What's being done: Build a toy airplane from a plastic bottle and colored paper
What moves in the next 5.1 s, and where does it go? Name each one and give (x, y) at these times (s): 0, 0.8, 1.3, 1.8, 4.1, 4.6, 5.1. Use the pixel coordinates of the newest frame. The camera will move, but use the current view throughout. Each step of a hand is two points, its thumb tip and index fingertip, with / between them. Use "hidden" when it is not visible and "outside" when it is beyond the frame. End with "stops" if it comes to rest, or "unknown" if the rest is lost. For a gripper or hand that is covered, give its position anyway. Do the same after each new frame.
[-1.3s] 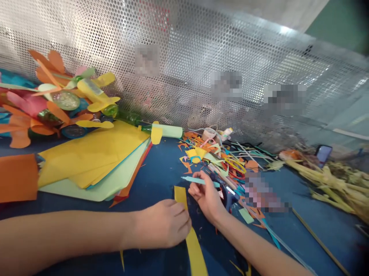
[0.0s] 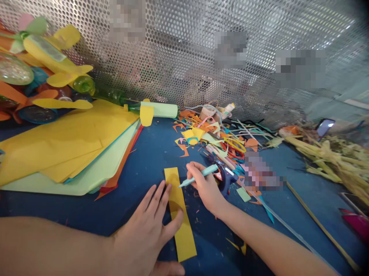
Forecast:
yellow paper strip: (179, 214) (182, 213) (180, 220) (180, 217) hidden hidden (178, 204)
light blue pen: (199, 176) (198, 172) (193, 175) (191, 178) hidden hidden hidden
left hand: (187, 273)/(184, 213) (185, 267)/(186, 211) (184, 267)/(185, 206) (187, 262)/(186, 206) unknown
right hand: (188, 164)/(193, 178) (188, 163)/(191, 174) (180, 168)/(189, 175) (178, 171)/(186, 178) (247, 163)/(238, 164) (239, 158)/(230, 158) (230, 158)/(233, 162)

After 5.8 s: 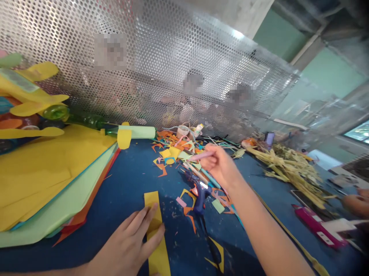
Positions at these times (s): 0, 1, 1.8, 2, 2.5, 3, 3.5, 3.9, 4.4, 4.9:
pink pen: (201, 156) (166, 196) (166, 198) (169, 196) (172, 198) (175, 198) (177, 196) (168, 198) (166, 201) (178, 198)
left hand: (157, 270)/(166, 228) outside/(165, 230) (161, 275)/(165, 230) (162, 275)/(165, 229) (154, 252)/(165, 229) (153, 245)/(166, 226) (152, 251)/(165, 230) (157, 269)/(165, 229) (163, 274)/(164, 228) outside/(165, 231)
right hand: (207, 147)/(211, 154) (156, 190)/(165, 196) (156, 192)/(164, 197) (158, 191)/(167, 197) (162, 190)/(170, 197) (165, 193)/(173, 197) (168, 187)/(175, 196) (156, 191)/(164, 198) (154, 195)/(162, 200) (165, 188)/(174, 198)

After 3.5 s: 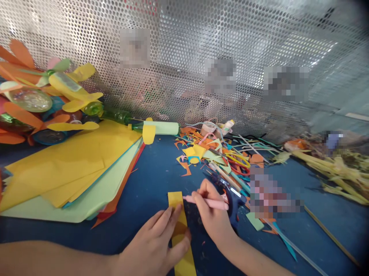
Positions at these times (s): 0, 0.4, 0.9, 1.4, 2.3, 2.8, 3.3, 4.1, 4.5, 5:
yellow paper strip: (181, 238) (182, 241) (182, 246) (182, 246) (182, 248) (182, 246) (189, 251) (175, 233) (189, 242) (189, 244)
pink pen: (205, 202) (195, 203) (192, 205) (207, 206) (203, 203) (196, 200) (201, 194) (209, 187) (204, 192) (196, 197)
left hand: (177, 256)/(190, 236) outside/(190, 235) outside/(190, 235) outside/(191, 238) outside/(192, 238) outside/(191, 238) outside/(191, 238) outside/(181, 246) (191, 272)/(183, 218) outside/(186, 223)
right hand: (195, 190)/(202, 201) (182, 193)/(190, 201) (178, 197)/(188, 204) (192, 191)/(202, 204) (189, 194)/(198, 205) (184, 193)/(190, 196) (191, 184)/(192, 189) (202, 181)/(200, 178) (197, 185)/(193, 185) (188, 188)/(196, 198)

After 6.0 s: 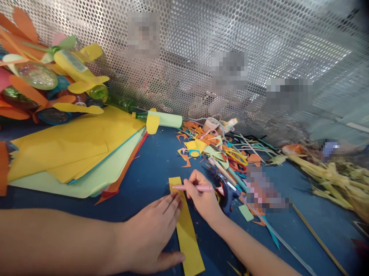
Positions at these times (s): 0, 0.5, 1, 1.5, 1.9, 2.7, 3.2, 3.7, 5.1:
yellow paper strip: (186, 226) (185, 226) (185, 227) (185, 227) (185, 227) (169, 225) (170, 217) (173, 212) (173, 184)
pink pen: (193, 188) (192, 185) (198, 187) (202, 189) (203, 189) (227, 151) hidden hidden hidden
scissors with red and yellow handles: (234, 158) (234, 158) (234, 158) (234, 158) (234, 158) (234, 158) (234, 158) (235, 156) (211, 180)
left hand: (187, 257)/(183, 207) (186, 256)/(183, 207) (185, 255)/(183, 207) (181, 255)/(183, 206) (180, 255)/(183, 206) (180, 223)/(179, 219) (177, 211)/(175, 183) (185, 202)/(187, 185) (192, 146)/(190, 159)
right hand: (185, 179)/(192, 189) (186, 177)/(192, 186) (191, 176)/(198, 187) (192, 179)/(200, 190) (196, 178)/(204, 190) (233, 157)/(224, 149) (239, 169)/(235, 165) (240, 164)/(235, 155) (214, 190)/(189, 176)

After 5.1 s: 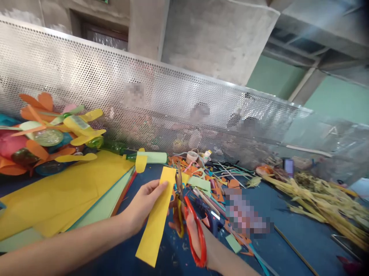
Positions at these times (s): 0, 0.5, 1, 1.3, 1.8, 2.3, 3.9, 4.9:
yellow paper strip: (157, 215) (157, 217) (158, 219) (162, 221) (159, 218) (157, 213) (152, 172) (149, 183)
left hand: (169, 182)/(169, 192) (168, 183)/(169, 195) (170, 186)/(172, 195) (171, 186)/(174, 195) (169, 185)/(170, 195) (167, 182)/(168, 195) (163, 180)/(170, 182) (168, 188)/(171, 195)
right hand: (184, 213)/(171, 208) (178, 220)/(170, 206) (178, 217)/(172, 219) (179, 216)/(173, 223) (180, 214)/(177, 224) (180, 212)/(179, 225) (189, 223)/(181, 229) (183, 232)/(172, 225)

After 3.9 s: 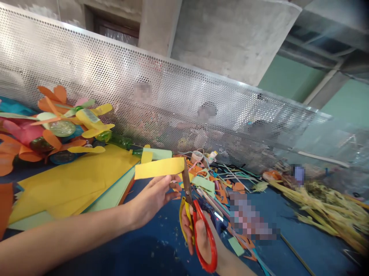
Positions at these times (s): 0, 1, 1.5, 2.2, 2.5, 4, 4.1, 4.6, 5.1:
yellow paper strip: (160, 168) (157, 179) (155, 180) (155, 173) (161, 169) (158, 155) (159, 156) (162, 159) (165, 166)
left hand: (171, 176)/(177, 179) (175, 184)/(178, 192) (176, 185)/(178, 198) (173, 179)/(175, 190) (171, 176)/(172, 184) (164, 165)/(167, 169) (165, 166)/(167, 172) (170, 172)/(172, 180) (170, 173)/(172, 183)
right hand: (195, 221)/(185, 226) (190, 228)/(177, 221) (188, 226)/(178, 225) (190, 220)/(181, 224) (188, 217)/(184, 225) (185, 215)/(188, 223) (185, 216)/(188, 224) (186, 216)/(187, 222) (187, 214)/(186, 222)

